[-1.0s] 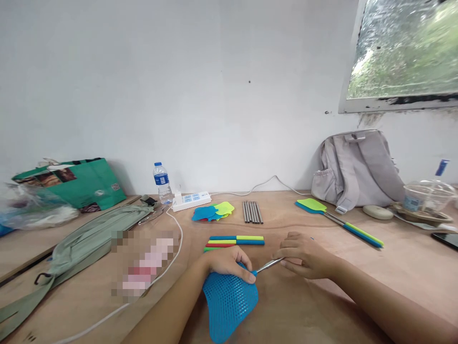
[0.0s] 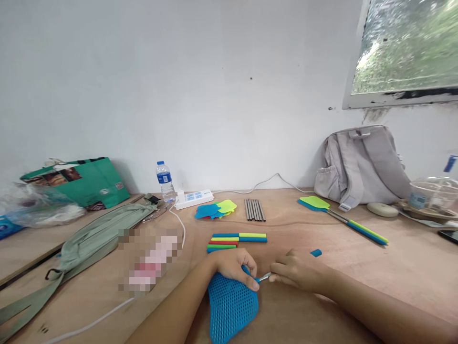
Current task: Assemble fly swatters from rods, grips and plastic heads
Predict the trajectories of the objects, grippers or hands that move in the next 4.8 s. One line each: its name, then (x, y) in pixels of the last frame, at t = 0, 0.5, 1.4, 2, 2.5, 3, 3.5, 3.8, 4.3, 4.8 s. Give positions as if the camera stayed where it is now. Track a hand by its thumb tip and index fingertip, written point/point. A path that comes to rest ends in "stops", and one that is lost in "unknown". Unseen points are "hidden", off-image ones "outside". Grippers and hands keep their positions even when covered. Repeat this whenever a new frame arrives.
blue swatter head: (233, 304) (240, 299) (246, 246) (246, 242) (241, 238) (269, 174) (303, 175) (318, 202) stops
metal rod with blue grip: (269, 275) (285, 253) (293, 232) (293, 237) (291, 234) (297, 212) (341, 201) (356, 216) (352, 218) (352, 218)
left hand: (262, 293)/(253, 288) (267, 281)/(262, 274) (252, 233)/(246, 222) (251, 233)/(252, 224) (248, 231)/(242, 216) (193, 208)/(194, 209) unknown
right hand: (272, 279)/(278, 276) (282, 253)/(286, 256) (297, 232)/(297, 230) (297, 240)/(298, 236) (294, 239)/(295, 235) (299, 218)/(298, 219) (343, 206)/(345, 208) (352, 219)/(359, 218) (379, 211)/(377, 212) (338, 212)/(335, 212)

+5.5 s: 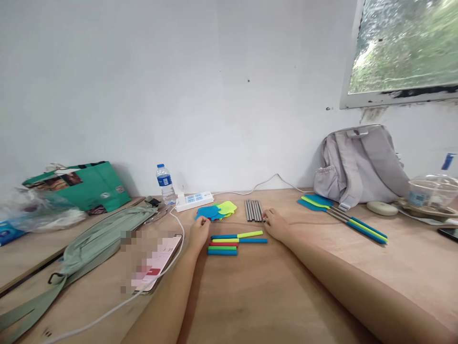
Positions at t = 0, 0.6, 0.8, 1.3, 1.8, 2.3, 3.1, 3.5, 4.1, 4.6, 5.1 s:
metal rod: (261, 210) (266, 213) (269, 214) (272, 214) (272, 214) (283, 206) (290, 226) (302, 229) (300, 241) (303, 244) (300, 236)
blue grip: (253, 241) (255, 241) (257, 240) (254, 241) (254, 241) (257, 241) (258, 241) (262, 233) (275, 250) (281, 251) (276, 242)
left hand: (210, 222)/(208, 224) (254, 245)/(258, 239) (256, 245)/(257, 240) (215, 221)/(212, 223) (203, 225)/(197, 227) (252, 243)/(255, 239) (252, 243)/(254, 242) (257, 237)/(259, 234) (273, 255)/(270, 253) (278, 261)/(274, 256) (235, 222)/(237, 220)
right hand: (268, 223)/(262, 219) (270, 222)/(271, 223) (273, 221)/(274, 220) (276, 215)/(279, 214) (276, 215)/(279, 214) (283, 204)/(282, 208) (280, 230)/(279, 232) (294, 218)/(285, 226) (285, 237)/(277, 248) (287, 241)/(287, 257) (290, 229)/(291, 247)

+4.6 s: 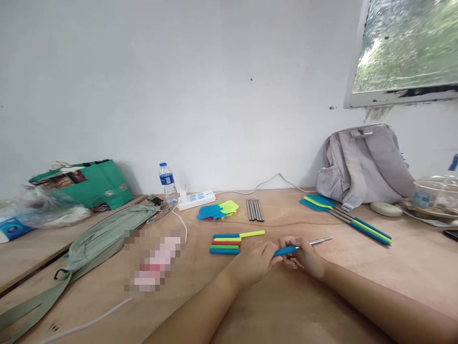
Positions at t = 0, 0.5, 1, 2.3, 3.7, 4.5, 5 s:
metal rod: (306, 245) (302, 236) (305, 229) (287, 216) (275, 230) (277, 235) (275, 240)
blue grip: (283, 251) (278, 242) (286, 231) (291, 241) (292, 233) (294, 238) (293, 244)
blue swatter head: (210, 211) (210, 211) (210, 211) (223, 214) (232, 224) (238, 230) (238, 233)
left hand: (280, 260)/(277, 256) (237, 221)/(240, 219) (200, 229)/(209, 224) (223, 213)/(212, 199) (234, 223)/(228, 211) (246, 236)/(242, 230) (246, 238)/(242, 236)
right hand: (289, 241)/(289, 257) (293, 229)/(293, 247) (294, 220)/(308, 238) (285, 222)/(286, 223) (283, 236)/(278, 230) (284, 240)/(280, 239) (282, 242)/(288, 254)

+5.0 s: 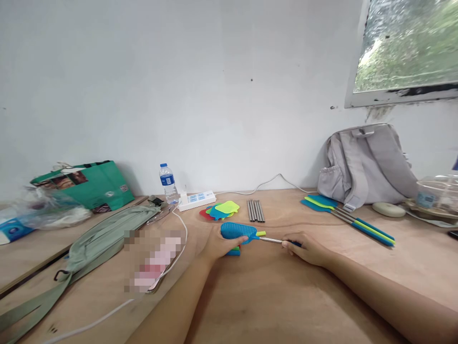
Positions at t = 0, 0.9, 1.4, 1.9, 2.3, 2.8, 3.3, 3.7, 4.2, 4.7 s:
metal rod: (276, 241) (330, 204) (345, 213) (347, 213) stops
blue grip: (294, 245) (343, 212) (358, 220) (375, 228) stops
blue swatter head: (238, 233) (303, 190) (318, 200) stops
metal rod: (262, 211) (262, 211) (262, 211) (262, 211) (262, 211) (262, 210) (272, 215) (317, 224) (313, 236) (305, 241)
yellow-green grip: (260, 233) (260, 233) (260, 233) (260, 233) (260, 233) (258, 234) (265, 238) (265, 225) (269, 231) (283, 246)
left hand: (247, 239)/(243, 237) (216, 219)/(212, 215) (219, 221)/(217, 218) (226, 226)/(228, 226) (249, 237)/(252, 228) (251, 237)/(252, 235) (253, 241)/(259, 239) (253, 231)/(259, 224) (254, 235)/(264, 229) (271, 253)/(276, 247)
right hand: (283, 243)/(290, 255) (335, 211)/(332, 207) (350, 218)/(346, 211) (332, 216)/(326, 213) (281, 231)/(272, 227) (268, 224)/(264, 221) (272, 218)/(274, 216) (292, 223)/(292, 224) (302, 223)/(290, 233) (287, 229)/(277, 238)

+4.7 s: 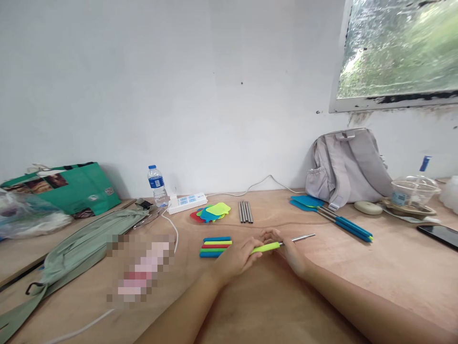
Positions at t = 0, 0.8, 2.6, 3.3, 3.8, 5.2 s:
metal rod: (290, 241) (279, 240) hidden (292, 206) (275, 225) (278, 230)
yellow-green grip: (266, 247) (255, 242) hidden (301, 239) (291, 228) hidden
yellow-green swatter head: (218, 208) (218, 208) (222, 210) (229, 218) (226, 228) (237, 240)
left hand: (259, 254)/(265, 247) (249, 246)/(253, 244) (222, 220)/(225, 219) (229, 222)/(214, 211) (222, 219)/(224, 215) (246, 249)/(244, 239)
right hand: (275, 230)/(265, 239) (272, 231)/(273, 244) unknown

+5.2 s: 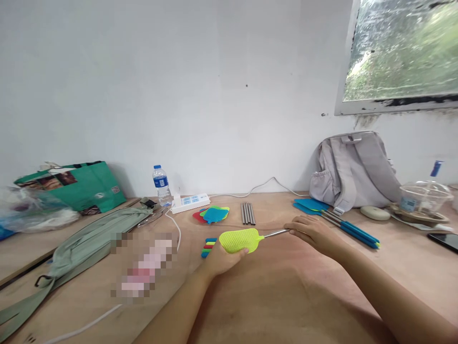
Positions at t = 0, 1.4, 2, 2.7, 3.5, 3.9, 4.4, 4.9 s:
metal rod: (281, 232) (283, 235) (339, 215) stops
yellow-green grip: hidden (298, 235) (351, 221) (364, 232) stops
yellow-green swatter head: (240, 241) (240, 239) (309, 203) stops
metal rod: (253, 213) (253, 213) (253, 213) (253, 213) (270, 221) (296, 234) (285, 240) (286, 245)
blue grip: (205, 255) (205, 255) (205, 255) (205, 255) (227, 255) (228, 259) (226, 266) (246, 252)
left hand: (248, 251)/(246, 240) (228, 231)/(231, 220) (200, 221)/(202, 220) (205, 229)/(211, 225) (228, 258)/(229, 257) (227, 262)/(233, 262) (237, 262)/(240, 261) (256, 254)/(256, 253)
right hand: (292, 233)/(282, 230) (294, 239)/(285, 232) (352, 222)/(351, 219) (263, 233)/(257, 227) (268, 223)/(269, 223) (284, 231)/(283, 236) (274, 241)/(275, 242) (287, 230)/(277, 249)

